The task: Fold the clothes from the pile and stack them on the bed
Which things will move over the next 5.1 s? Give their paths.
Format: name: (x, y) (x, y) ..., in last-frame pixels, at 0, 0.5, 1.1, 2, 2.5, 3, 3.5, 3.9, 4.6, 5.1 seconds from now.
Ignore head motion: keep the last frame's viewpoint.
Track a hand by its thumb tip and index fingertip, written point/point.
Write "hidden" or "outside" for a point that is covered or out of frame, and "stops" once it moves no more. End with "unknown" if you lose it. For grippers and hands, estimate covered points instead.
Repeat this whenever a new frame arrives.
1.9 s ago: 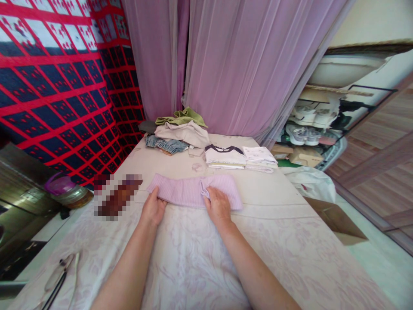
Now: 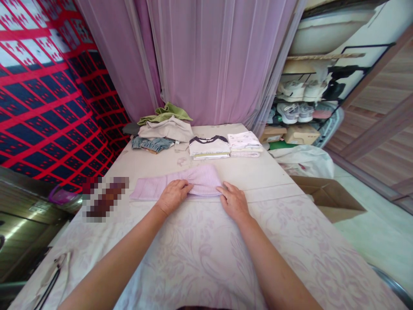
lilac trousers: (178, 181) (177, 183) (178, 183) (178, 184) (178, 184) (177, 186) (174, 185) (179, 187) (177, 185) (199, 187)
left hand: (188, 192)/(194, 189) (189, 199)/(199, 189) (198, 207)/(206, 194) (202, 194)/(203, 188) (208, 189)/(202, 174) (206, 188)/(203, 175) (194, 180)/(197, 173) (141, 187)/(137, 189) (149, 175)/(143, 169) (201, 176)/(196, 160)
right hand: (224, 195)/(216, 189) (223, 198)/(216, 188) (212, 200)/(209, 188) (209, 169)/(205, 166) (207, 165)/(211, 165) (208, 178)/(207, 169) (207, 181)/(208, 172) (184, 195)/(185, 181) (186, 190)/(187, 181) (196, 163)/(192, 168)

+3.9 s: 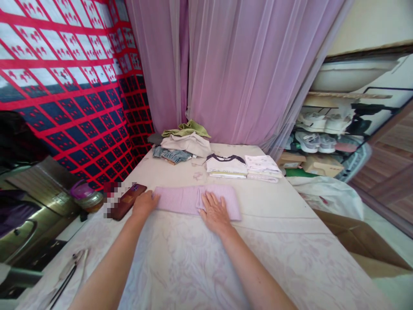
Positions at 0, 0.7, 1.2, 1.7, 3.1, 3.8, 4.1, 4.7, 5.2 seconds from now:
lilac trousers: (194, 200) (193, 198) (216, 203) (223, 198) (219, 201) stops
left hand: (158, 194)/(153, 195) (169, 184)/(164, 177) (219, 193)/(215, 176) (210, 196)/(210, 186) (217, 206)/(216, 194) (204, 200)/(199, 199) (202, 206)/(197, 194) (203, 215)/(204, 199) (201, 210)/(204, 198)
right hand: (199, 209)/(201, 195) (202, 205)/(202, 195) (216, 179)/(211, 184) (232, 196)/(228, 190) (224, 205)/(221, 194) (233, 201)/(234, 204) (236, 204)/(238, 200) (233, 204)/(234, 194) (232, 205)/(234, 194)

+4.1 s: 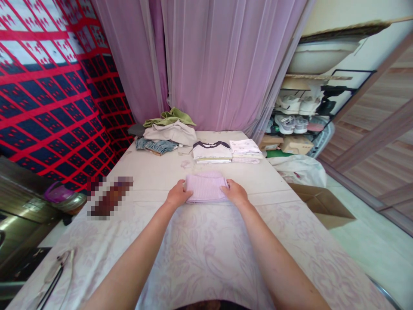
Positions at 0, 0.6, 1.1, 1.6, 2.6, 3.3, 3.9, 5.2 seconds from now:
lilac trousers: (206, 188) (205, 187) (205, 187) (205, 187) (205, 187) (208, 187) (220, 177) (245, 143)
left hand: (191, 193)/(186, 183) (193, 201)/(192, 186) (190, 197)/(192, 186) (189, 201)/(193, 186) (203, 192)/(201, 181) (198, 185)/(193, 186) (210, 176)/(195, 168) (237, 147)/(231, 140)
right hand: (222, 187)/(225, 184) (219, 188)/(221, 179) (219, 189)/(221, 179) (220, 189)/(222, 179) (211, 188)/(209, 179) (222, 186)/(224, 190) (237, 177)/(236, 177) (258, 151)/(269, 149)

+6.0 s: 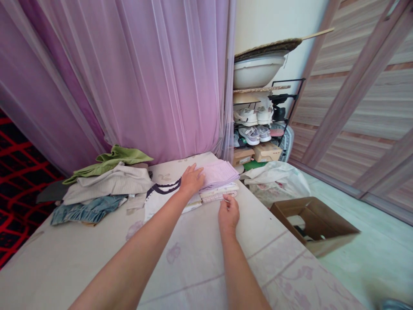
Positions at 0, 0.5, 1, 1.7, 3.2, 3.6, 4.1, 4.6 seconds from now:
beige ribbed garment: (111, 183) (111, 183) (111, 183) (111, 183) (106, 190) (92, 194) (79, 244) (97, 273)
left hand: (204, 175)/(203, 169) (227, 183)/(224, 174) (162, 246)/(165, 224) (137, 271)/(143, 257) (75, 271)/(76, 262) (76, 270)/(78, 260) (42, 285)/(51, 270) (82, 261)/(79, 255)
right hand: (224, 201)/(223, 196) (234, 200)/(235, 196) (233, 200)/(234, 195) (216, 203)/(215, 200) (134, 189)/(133, 179) (114, 194)/(112, 186) (119, 276)/(109, 285) outside

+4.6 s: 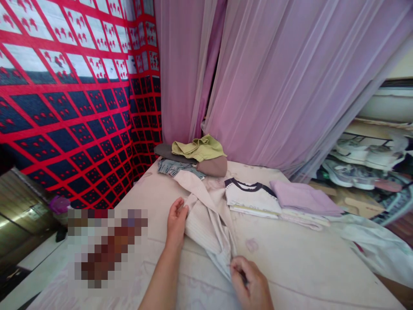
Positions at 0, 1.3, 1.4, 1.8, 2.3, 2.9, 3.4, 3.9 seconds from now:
beige ribbed garment: (206, 220) (213, 225) (215, 224) (218, 230) (212, 226) (222, 222) stops
left hand: (186, 205)/(182, 199) (193, 213)/(191, 207) (190, 212)/(190, 209) (187, 200)/(186, 186) (206, 207)/(209, 208) (235, 189)/(229, 194) unknown
right hand: (233, 269)/(231, 273) (226, 227)/(225, 220) (231, 228)/(226, 225) (293, 233)/(282, 228) (292, 231)/(281, 228) (296, 230)/(285, 226) stops

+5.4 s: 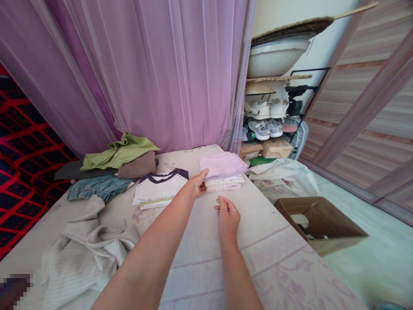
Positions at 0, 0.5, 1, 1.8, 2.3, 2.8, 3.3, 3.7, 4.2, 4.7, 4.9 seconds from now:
lilac trousers: (223, 164) hidden hidden hidden (217, 170) stops
right hand: (222, 199)/(218, 197) (221, 199)/(218, 197) (221, 199)/(217, 197) (231, 199)/(228, 197) (227, 199)/(224, 197) (228, 198)/(224, 197) (212, 203)/(207, 202) (195, 250)/(189, 242) (191, 279)/(185, 273) stops

